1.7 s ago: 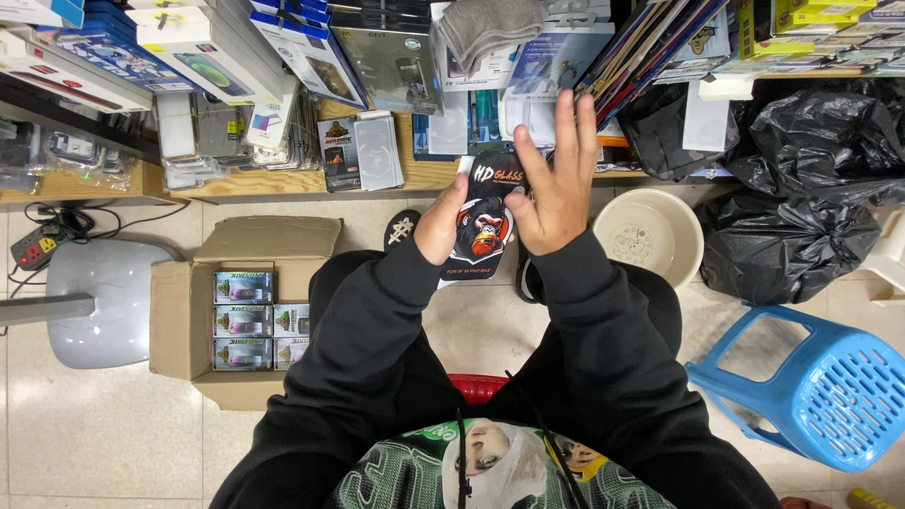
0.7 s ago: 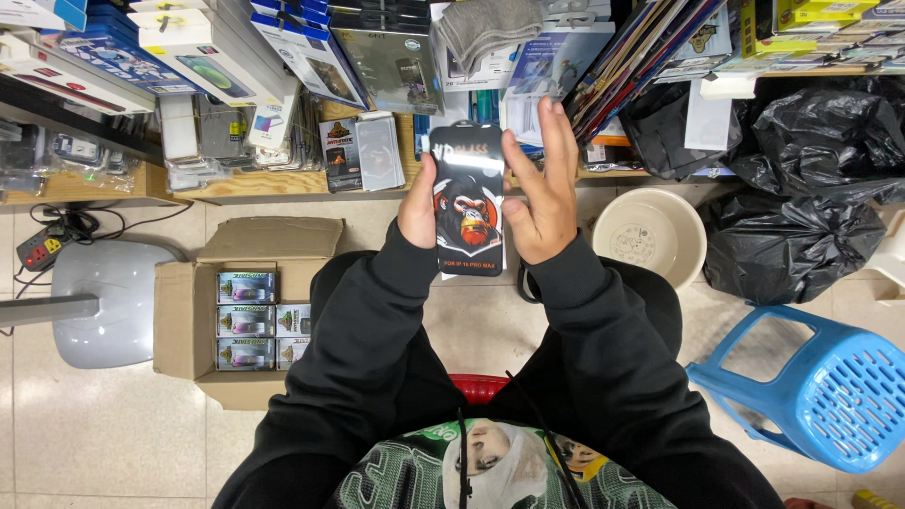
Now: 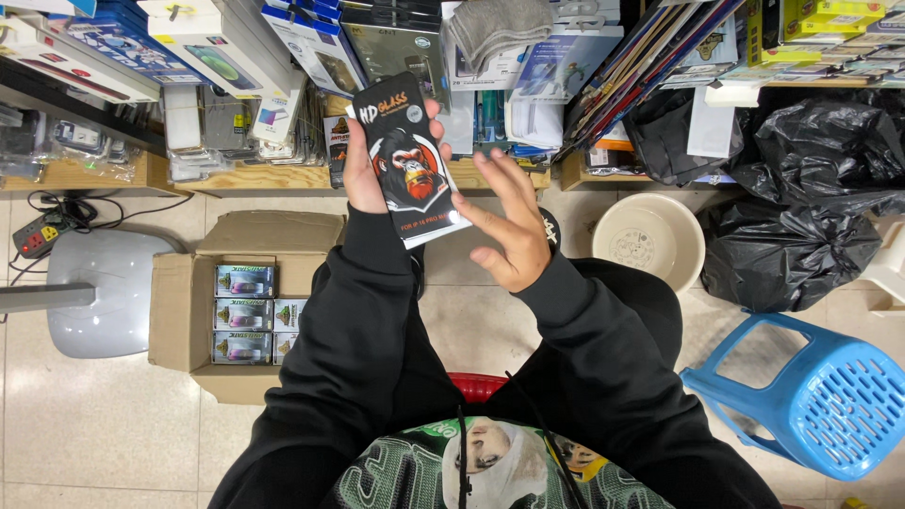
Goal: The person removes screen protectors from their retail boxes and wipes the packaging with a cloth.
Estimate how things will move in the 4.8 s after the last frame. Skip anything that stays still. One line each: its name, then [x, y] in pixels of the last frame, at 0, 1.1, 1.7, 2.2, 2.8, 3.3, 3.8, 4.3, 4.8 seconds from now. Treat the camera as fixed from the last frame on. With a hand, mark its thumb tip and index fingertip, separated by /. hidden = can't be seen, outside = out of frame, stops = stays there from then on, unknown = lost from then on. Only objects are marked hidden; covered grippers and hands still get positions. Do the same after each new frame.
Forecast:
black gorilla-print HD Glass screen protector: [406, 158] [422, 161] [415, 160] [442, 161] [507, 213] [515, 176] [478, 194] [433, 165] [419, 152]
white protector sleeve: [427, 226] [442, 225] [440, 227] [423, 182] [488, 216] [491, 190] [460, 263] [471, 219] [404, 185]
left hand: [353, 119]/[420, 98] [367, 125]/[391, 89] [355, 125]/[381, 87] [408, 127]/[421, 88] [512, 200]/[513, 140] [503, 194]/[493, 125] [437, 157]/[490, 145] [383, 123]/[454, 112] [365, 122]/[405, 86]
right hand: [480, 259]/[451, 198] [453, 278]/[426, 233] [460, 274]/[440, 225] [464, 272]/[438, 219] [544, 203]/[507, 150] [530, 205]/[513, 141] [541, 188]/[522, 127] [493, 235]/[466, 173] [475, 222]/[483, 169]

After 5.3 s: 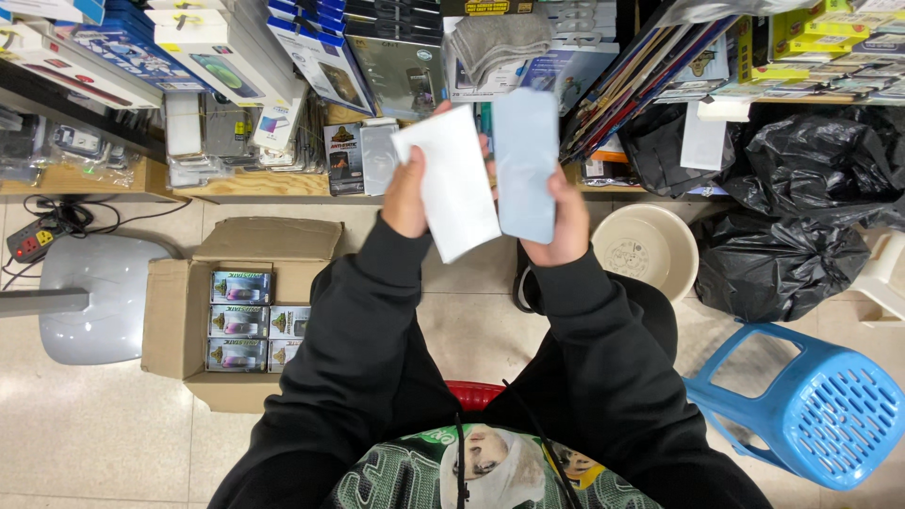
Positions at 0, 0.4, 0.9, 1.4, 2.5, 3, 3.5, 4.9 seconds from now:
black gorilla-print HD Glass screen protector: [526, 167] [556, 167] [533, 167] [484, 180] [479, 226] [442, 175] [472, 216] [603, 162]
white protector sleeve: [452, 182] [444, 180] [451, 184] [463, 217] [450, 226] [412, 188] [451, 215] [483, 169]
left hand: [416, 145]/[446, 115] [408, 143]/[437, 132] [429, 145]/[450, 138] [449, 165]/[475, 151] [466, 183]/[510, 182] [397, 127]/[467, 126] [453, 158]/[473, 165] [478, 174]/[484, 172]
right hand: [548, 179]/[519, 140] [604, 176]/[539, 150] [584, 171]/[511, 159] [458, 218]/[510, 155] [516, 232]/[497, 168] [440, 302]/[413, 249] [479, 242]/[456, 183] [683, 151]/[662, 116]

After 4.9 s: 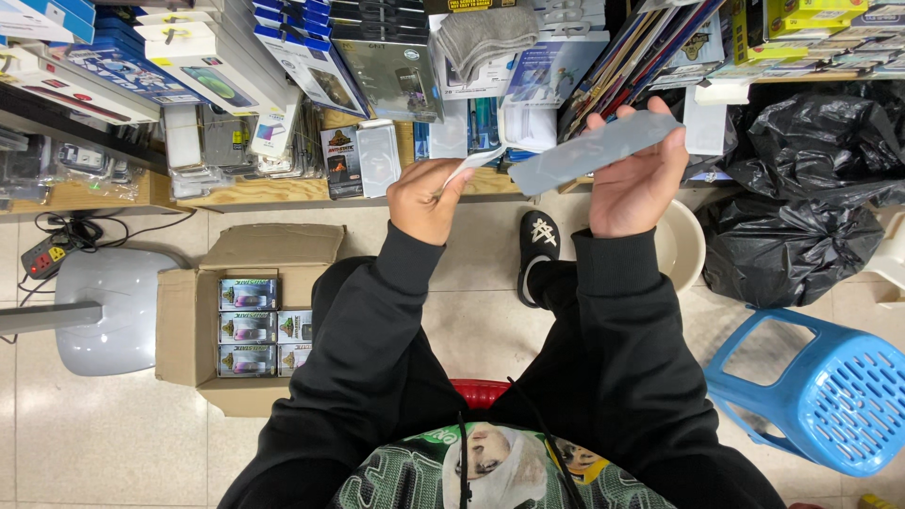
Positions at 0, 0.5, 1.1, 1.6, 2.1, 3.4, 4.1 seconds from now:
black gorilla-print HD Glass screen protector: [595, 153] [565, 149] [552, 153] hidden hidden hidden hidden
white protector sleeve: [474, 165] [473, 184] [512, 190] [499, 186] [505, 235] [499, 164] [486, 151]
left hand: [469, 171]/[475, 169] [475, 181]/[482, 172] [515, 216]/[523, 165] [512, 207]/[497, 138] [516, 212]/[524, 183] [480, 167]/[439, 138] [448, 155]/[435, 137]
right hand: [675, 137]/[654, 102] [641, 139]/[635, 112] [572, 150]/[589, 111] [512, 187]/[520, 127] [526, 180]/[507, 155] [494, 168]/[551, 161] [521, 156]/[531, 148]

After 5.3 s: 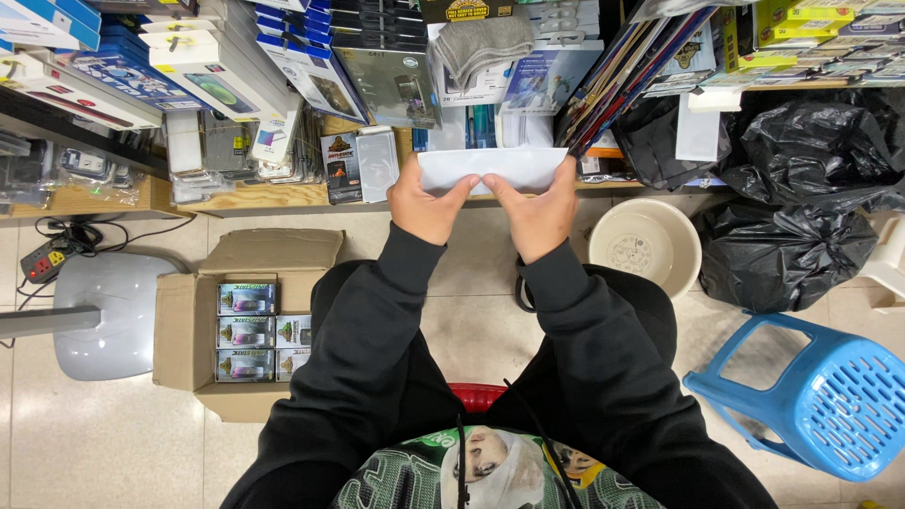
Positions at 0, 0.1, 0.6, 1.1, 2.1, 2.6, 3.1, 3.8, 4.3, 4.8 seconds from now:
white protector sleeve: [492, 168] [492, 170] [481, 161] [478, 159] [443, 182] [445, 143] [447, 134] stops
white protector sleeve: [378, 165] [378, 165] [378, 165] [378, 165] [378, 165] [378, 165] [378, 165] [380, 173] [384, 207] [492, 167]
left hand: [476, 178]/[439, 166] [475, 178]/[439, 168] [446, 160]/[433, 150] [441, 158]/[436, 152] [485, 204]/[497, 190] [552, 261]/[549, 241] [530, 256]/[532, 253] [531, 282]/[513, 226] [543, 263]/[544, 232] [459, 165]/[466, 139]
right hand: [485, 177]/[543, 159] [485, 177]/[544, 164] [517, 162]/[525, 150] [516, 162]/[519, 158] [461, 200]/[457, 202] [454, 163]/[448, 157] [433, 182]/[442, 166] [393, 196]/[402, 197] [403, 226]/[410, 228] [506, 214]/[506, 213]

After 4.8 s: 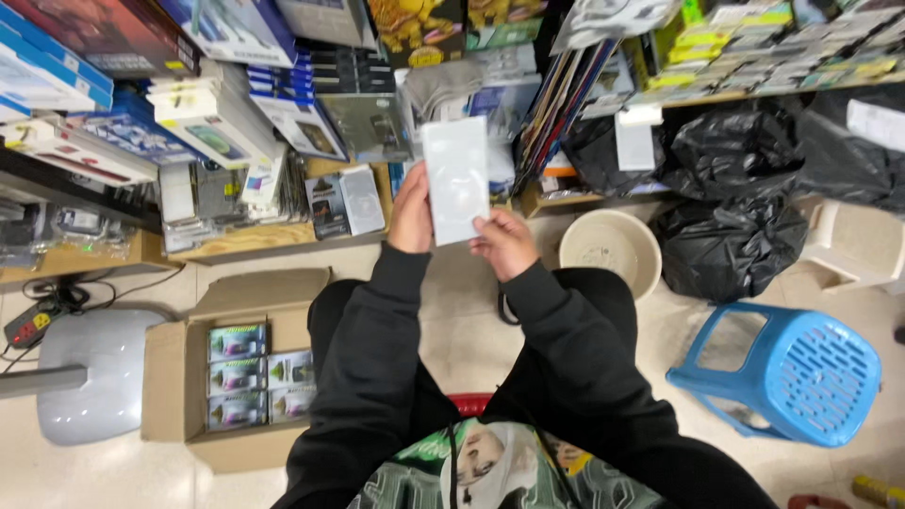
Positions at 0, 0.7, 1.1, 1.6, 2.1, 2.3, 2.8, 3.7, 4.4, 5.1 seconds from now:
white protector sleeve: [457, 181] [433, 207] [434, 218] [491, 269] [494, 285] [485, 303] [459, 303] [446, 291] [403, 267] [438, 252]
black gorilla-print HD Glass screen protector: hidden [424, 151] [423, 155] [505, 200] [521, 203] [491, 233] [463, 244] [458, 234] [400, 201] [463, 244]
left hand: [429, 179]/[432, 159] [388, 176]/[466, 183] [392, 179]/[465, 191] [462, 215]/[530, 251] [472, 225]/[535, 251] [457, 219]/[521, 239] [424, 207]/[494, 220] [425, 205]/[472, 206] [355, 168]/[416, 162] [436, 213]/[476, 213]
right hand: [475, 223]/[475, 223] [443, 234]/[443, 244] [484, 203]/[468, 203] [547, 185]/[498, 159] [578, 151]/[537, 131] [533, 167]/[495, 152] [502, 176]/[494, 161] [484, 211]/[481, 159] [431, 288]/[403, 246] [490, 235]/[460, 183]

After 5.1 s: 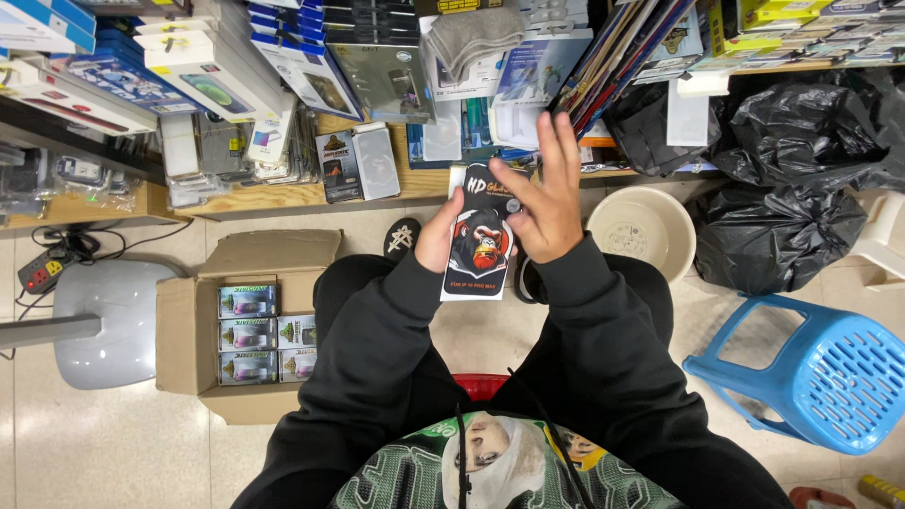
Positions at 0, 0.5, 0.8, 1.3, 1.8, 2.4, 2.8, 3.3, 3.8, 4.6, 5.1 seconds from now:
white protector sleeve: [455, 240] [446, 232] [400, 206] [443, 235] [440, 275] [443, 280] [451, 248] [452, 243] [462, 287] [473, 235] [419, 235]
black gorilla-print HD Glass screen protector: [484, 230] [473, 219] [424, 175] [472, 229] [453, 202] [456, 208] [476, 236] [477, 230] [466, 219] [438, 195] [394, 171]
left hand: [455, 194]/[501, 195] [443, 181]/[486, 176] [376, 135]/[447, 130] [449, 191]/[495, 188] [419, 155]/[467, 157] [418, 156]/[478, 161] [453, 193]/[504, 199] [457, 192]/[497, 186] [427, 177]/[486, 178] [401, 156]/[439, 144] [343, 142]/[368, 102]
right hand: [518, 228]/[487, 164] [491, 230]/[471, 167] [438, 291]/[408, 243] [504, 240]/[474, 183] [461, 285]/[434, 223] [453, 281]/[420, 235] [493, 240]/[465, 181] [483, 232]/[473, 165] [510, 225]/[504, 149] [503, 223]/[467, 175] [487, 248]/[442, 210]

